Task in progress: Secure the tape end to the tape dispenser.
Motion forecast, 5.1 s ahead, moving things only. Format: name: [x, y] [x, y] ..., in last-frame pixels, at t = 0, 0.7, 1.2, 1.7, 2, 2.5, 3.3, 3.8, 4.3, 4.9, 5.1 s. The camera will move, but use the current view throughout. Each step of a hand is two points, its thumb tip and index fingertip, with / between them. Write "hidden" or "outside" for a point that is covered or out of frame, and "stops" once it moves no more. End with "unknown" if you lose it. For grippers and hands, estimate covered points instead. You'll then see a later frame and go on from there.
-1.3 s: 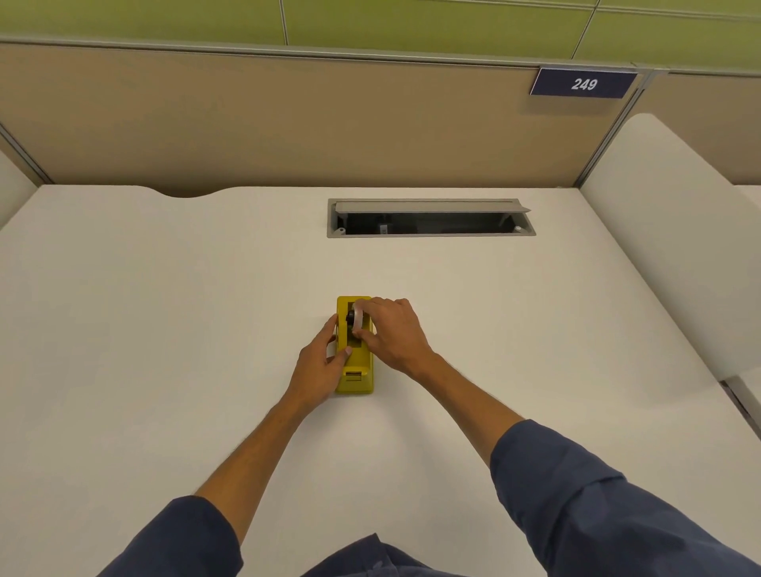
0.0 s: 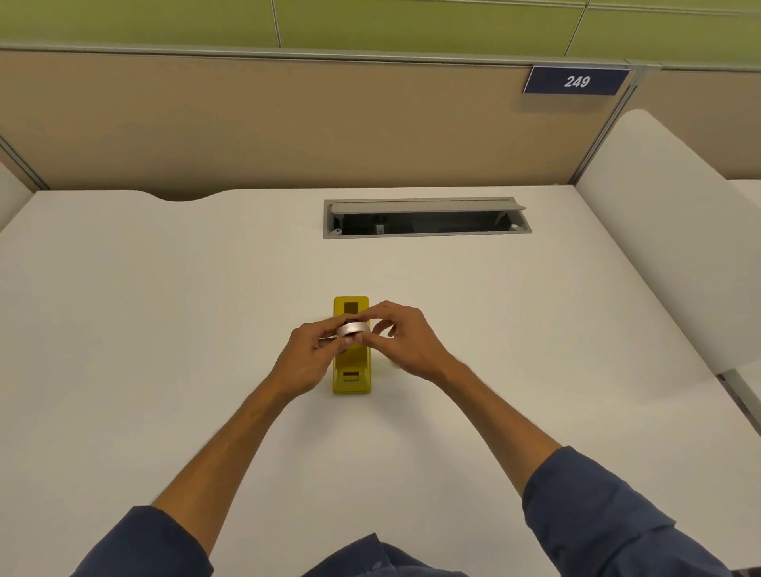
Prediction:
clear tape roll on a black spindle: [353, 328] [356, 313] [352, 316] [351, 316] [351, 316] [352, 324] stops
left hand: [350, 337]/[357, 314] [364, 330]/[351, 296] [347, 331]/[358, 304] [348, 329]/[358, 304] [348, 331]/[353, 304] [346, 336]/[353, 308] [356, 330]/[356, 307] [356, 334]/[355, 305] [338, 348]/[341, 309] [344, 379]/[344, 366] [343, 378]/[344, 366]
right hand: [355, 334]/[354, 320] [352, 313]/[358, 317] [348, 313]/[357, 322] [347, 316]/[355, 323] [350, 317]/[355, 328] [346, 328]/[354, 319] [353, 315]/[348, 319] [355, 320]/[355, 321] [355, 335]/[357, 338] [354, 343]/[355, 344] [355, 346]/[355, 347]

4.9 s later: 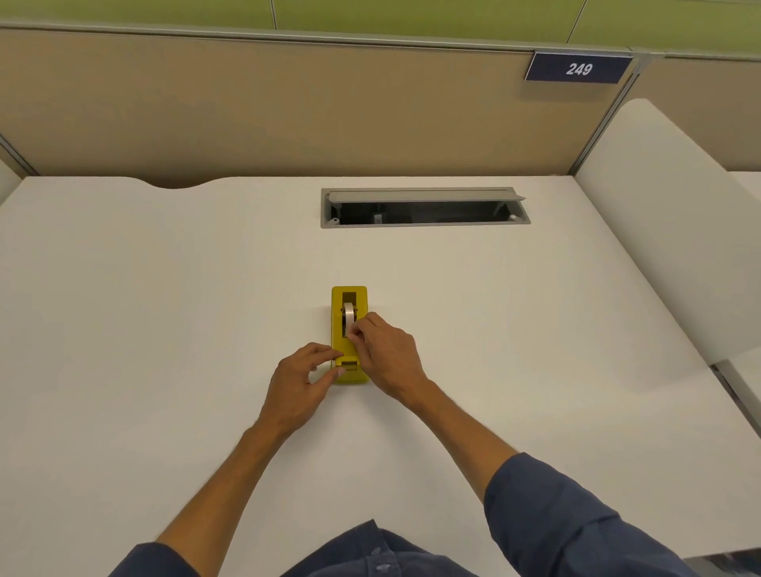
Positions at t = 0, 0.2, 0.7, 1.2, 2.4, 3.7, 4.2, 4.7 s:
right hand: [353, 332]/[353, 333] [353, 335]/[353, 336] [351, 352]/[354, 354] [350, 368]/[351, 367] [353, 378]/[356, 371] [352, 382]/[353, 372] [350, 369]/[354, 363] [347, 342]/[343, 347]

